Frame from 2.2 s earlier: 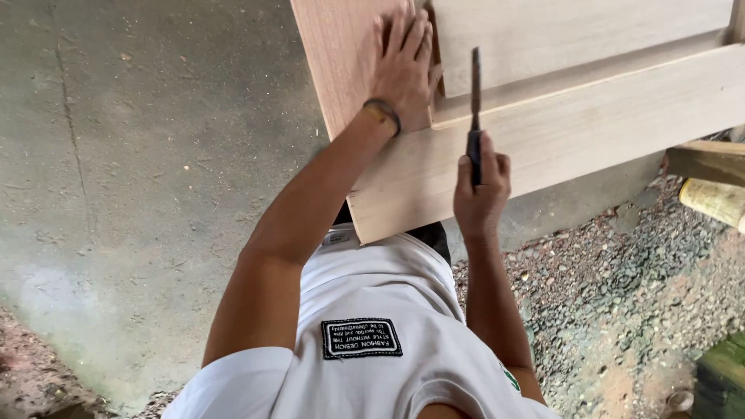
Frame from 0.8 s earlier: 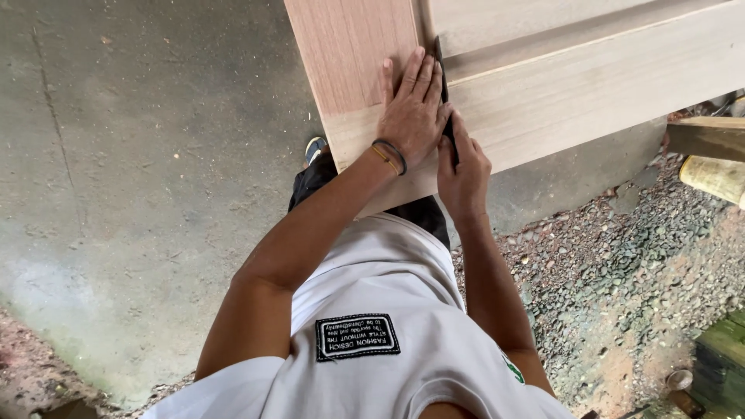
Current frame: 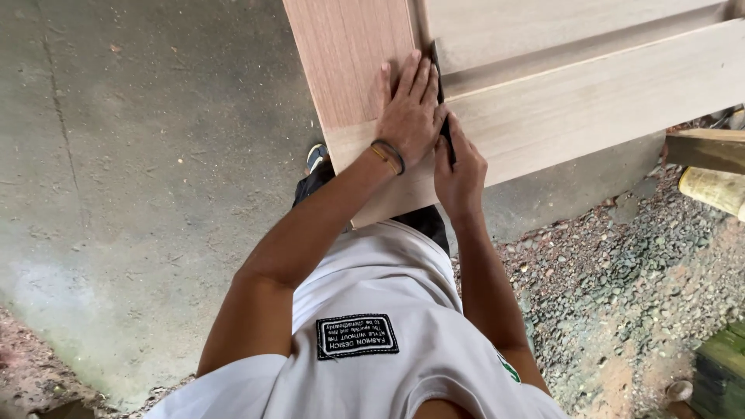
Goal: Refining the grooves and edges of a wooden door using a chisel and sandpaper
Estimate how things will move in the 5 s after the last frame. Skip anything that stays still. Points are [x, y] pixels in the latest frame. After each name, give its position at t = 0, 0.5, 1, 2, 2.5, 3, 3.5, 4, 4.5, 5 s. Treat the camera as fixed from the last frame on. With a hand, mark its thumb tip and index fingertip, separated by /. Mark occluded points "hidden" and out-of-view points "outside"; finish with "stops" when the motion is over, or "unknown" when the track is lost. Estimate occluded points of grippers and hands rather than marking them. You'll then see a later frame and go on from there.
chisel with dark blue handle: [443, 116] [446, 109] [462, 127] [473, 182] [515, 155] [542, 141] [595, 67] [556, 50] [533, 64] [520, 68]
left hand: [447, 108]/[435, 70] [449, 100]/[435, 61] [460, 52]/[460, 21] [447, 107]/[441, 113] [449, 83]/[431, 78] [436, 90]/[445, 74] [550, 106]/[558, 95] [484, 92]/[470, 70] [363, 159]/[350, 137] [364, 162]/[355, 138]
right hand: [441, 143]/[451, 116] [444, 136]/[454, 107] [474, 162]/[466, 127] [487, 202]/[475, 180] [519, 190]/[514, 166] [564, 185]/[559, 142] [530, 122]/[534, 85] [479, 91]/[495, 91] [468, 92]/[472, 90] [464, 94]/[468, 94]

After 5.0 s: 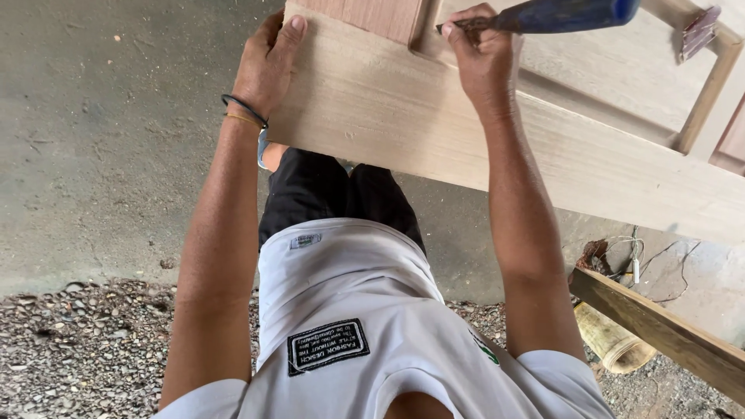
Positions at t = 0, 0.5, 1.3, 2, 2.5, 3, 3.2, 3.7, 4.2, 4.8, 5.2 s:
chisel with dark blue handle: [512, 19] [508, 18] [453, 23] [462, 16] outside [612, 98] [552, 106] [594, 11] outside outside [415, 47]
left hand: [298, 20]/[305, 11] [297, 22]/[302, 8] [297, 26]/[298, 52] [294, 25]/[304, 12] [316, 9]/outside [432, 79]/[416, 62] [455, 53]/[466, 19] outside [409, 65]/[428, 11] outside outside/[413, 2]
right hand: [445, 25]/[449, 25] [444, 25]/[443, 26] [435, 31]/[445, 43] [440, 17]/[443, 30] [464, 16]/[465, 17] [537, 54]/[539, 50] [493, 69]/[494, 61] outside outside outside outside

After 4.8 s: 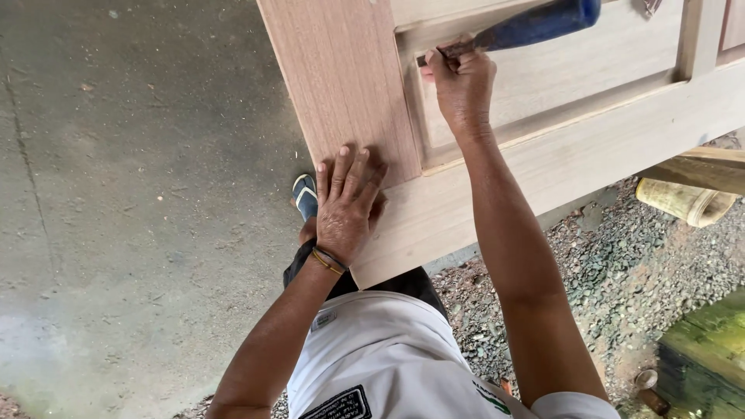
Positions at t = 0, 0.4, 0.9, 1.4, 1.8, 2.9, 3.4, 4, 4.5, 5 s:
chisel with dark blue handle: [495, 37] [464, 239] [451, 223] [453, 199] [450, 200] [448, 187] [446, 187] [444, 178] [443, 162] [440, 140]
left hand: [382, 195]/[384, 165] [426, 169]/[435, 181] [446, 166]/[437, 172] [448, 179]/[439, 151] [447, 179]/[440, 148] [447, 167]/[434, 134] [446, 170]/[434, 142] [446, 163]/[432, 133] [439, 141]/[428, 113] [436, 121]/[424, 91]
right hand: [434, 52]/[428, 61] [424, 200]/[434, 186] [445, 254]/[455, 218] [459, 232]/[460, 206] [452, 229]/[456, 204] [451, 216]/[454, 193] [449, 216]/[452, 193] [448, 211]/[451, 187] [445, 191]/[446, 163] [440, 173]/[441, 146]

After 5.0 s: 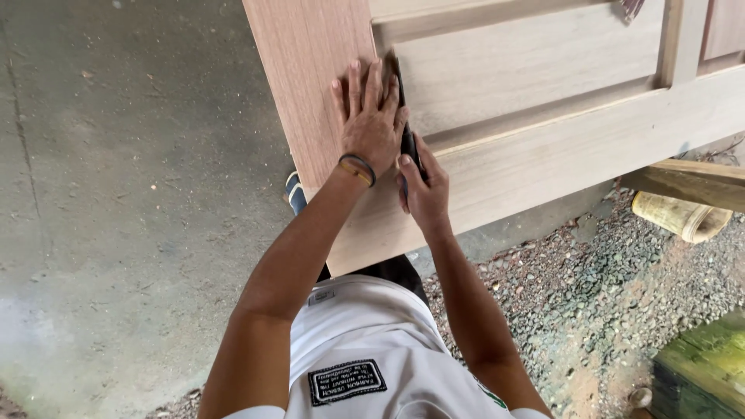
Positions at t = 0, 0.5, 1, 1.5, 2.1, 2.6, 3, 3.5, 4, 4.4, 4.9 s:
chisel with dark blue handle: [405, 126] [405, 123] [469, 132] [434, 207] [419, 204] [418, 202] [417, 197] [456, 183] [440, 205] [440, 193] [447, 185]
left hand: [405, 109]/[396, 80] [404, 105]/[396, 78] [417, 110]/[397, 75] [426, 190]/[413, 161] [424, 187]/[410, 157] [421, 182]/[410, 152] [420, 181]/[409, 151] [417, 138]/[401, 104] [426, 186]/[412, 156] [441, 183]/[420, 146] [445, 174]/[422, 138]
right hand: [404, 158]/[407, 132] [406, 153]/[407, 126] [462, 165]/[461, 155] [437, 235]/[444, 209] [418, 234]/[429, 209] [413, 227]/[426, 201] [413, 226]/[426, 200] [446, 217]/[465, 190] [453, 227]/[451, 204] [453, 215]/[449, 195] [460, 202]/[456, 183]

